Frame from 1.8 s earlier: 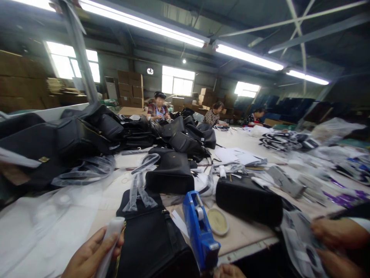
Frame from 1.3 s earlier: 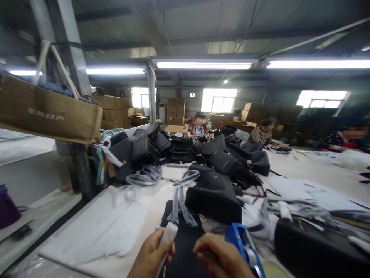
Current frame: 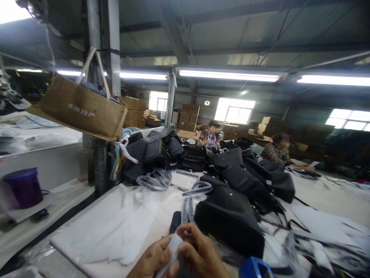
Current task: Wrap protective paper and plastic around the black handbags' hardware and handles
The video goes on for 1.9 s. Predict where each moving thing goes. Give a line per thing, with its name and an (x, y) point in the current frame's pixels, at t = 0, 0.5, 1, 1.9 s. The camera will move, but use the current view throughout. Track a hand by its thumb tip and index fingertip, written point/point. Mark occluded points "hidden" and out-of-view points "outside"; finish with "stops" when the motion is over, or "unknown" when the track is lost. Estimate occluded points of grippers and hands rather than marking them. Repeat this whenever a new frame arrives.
white paper strap wrap: (172, 250) (170, 253) (177, 277) (160, 277)
left hand: (174, 246)/(183, 245) (173, 251)/(176, 230) (186, 266)/(184, 247) (162, 276)/(174, 270)
right hand: (180, 244)/(178, 237) (190, 239)/(187, 219) (176, 243)/(171, 236) outside/(163, 276)

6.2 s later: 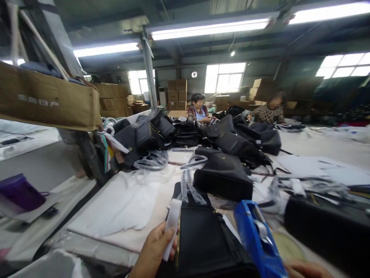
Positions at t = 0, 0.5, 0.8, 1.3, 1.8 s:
left hand: (177, 224)/(180, 230) (174, 226)/(177, 229) (172, 224)/(174, 230) (173, 224)/(176, 230) (168, 214)/(173, 227)

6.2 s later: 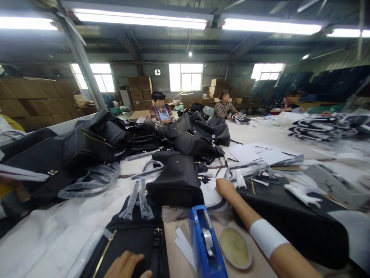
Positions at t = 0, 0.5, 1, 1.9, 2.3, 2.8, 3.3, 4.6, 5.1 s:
white protective paper sheet: (210, 192) (214, 183) (219, 171) (91, 261) (116, 251) (132, 245) (142, 237) (148, 237) (145, 232)
black backpack with gold zipper and buckled straps: hidden hidden (125, 257) (130, 263) (101, 277) (107, 271) (100, 271) (100, 266) (97, 267)

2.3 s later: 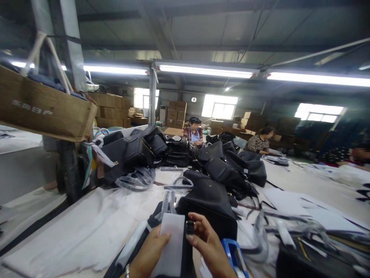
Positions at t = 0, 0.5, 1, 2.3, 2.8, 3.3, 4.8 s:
white protective paper sheet: (171, 243) (190, 242) (199, 238) (202, 241) (199, 236) (199, 239) (213, 245)
black backpack with gold zipper and buckled straps: (168, 255) (177, 251) (177, 246) (175, 244) (171, 244) (171, 247) (175, 251)
left hand: (175, 231)/(179, 227) (197, 233)/(203, 232) (208, 230)/(209, 231) (208, 233)/(209, 227) (209, 231)/(211, 241) (211, 244)/(209, 238) (214, 250)/(217, 248)
right hand: (190, 237)/(190, 218) (205, 243)/(197, 220) (211, 221)/(208, 221) (219, 220)/(215, 210) (209, 228)/(197, 228) (205, 230)/(204, 238) (226, 231)/(225, 244)

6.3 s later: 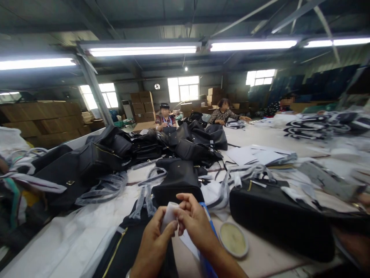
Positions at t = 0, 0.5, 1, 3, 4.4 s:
white protective paper sheet: (170, 218) (176, 219) (167, 227) (170, 221) (167, 223)
black backpack with gold zipper and buckled straps: (136, 249) (140, 255) (130, 259) (128, 237) (123, 250)
left hand: (177, 219)/(179, 215) (178, 218)/(180, 223) (171, 221)/(174, 226) (174, 221)/(177, 226) (172, 224)/(171, 203)
right hand: (176, 207)/(175, 202) (191, 215)/(189, 216) (217, 251)/(222, 263) (182, 225)/(177, 229) (162, 213)/(160, 204)

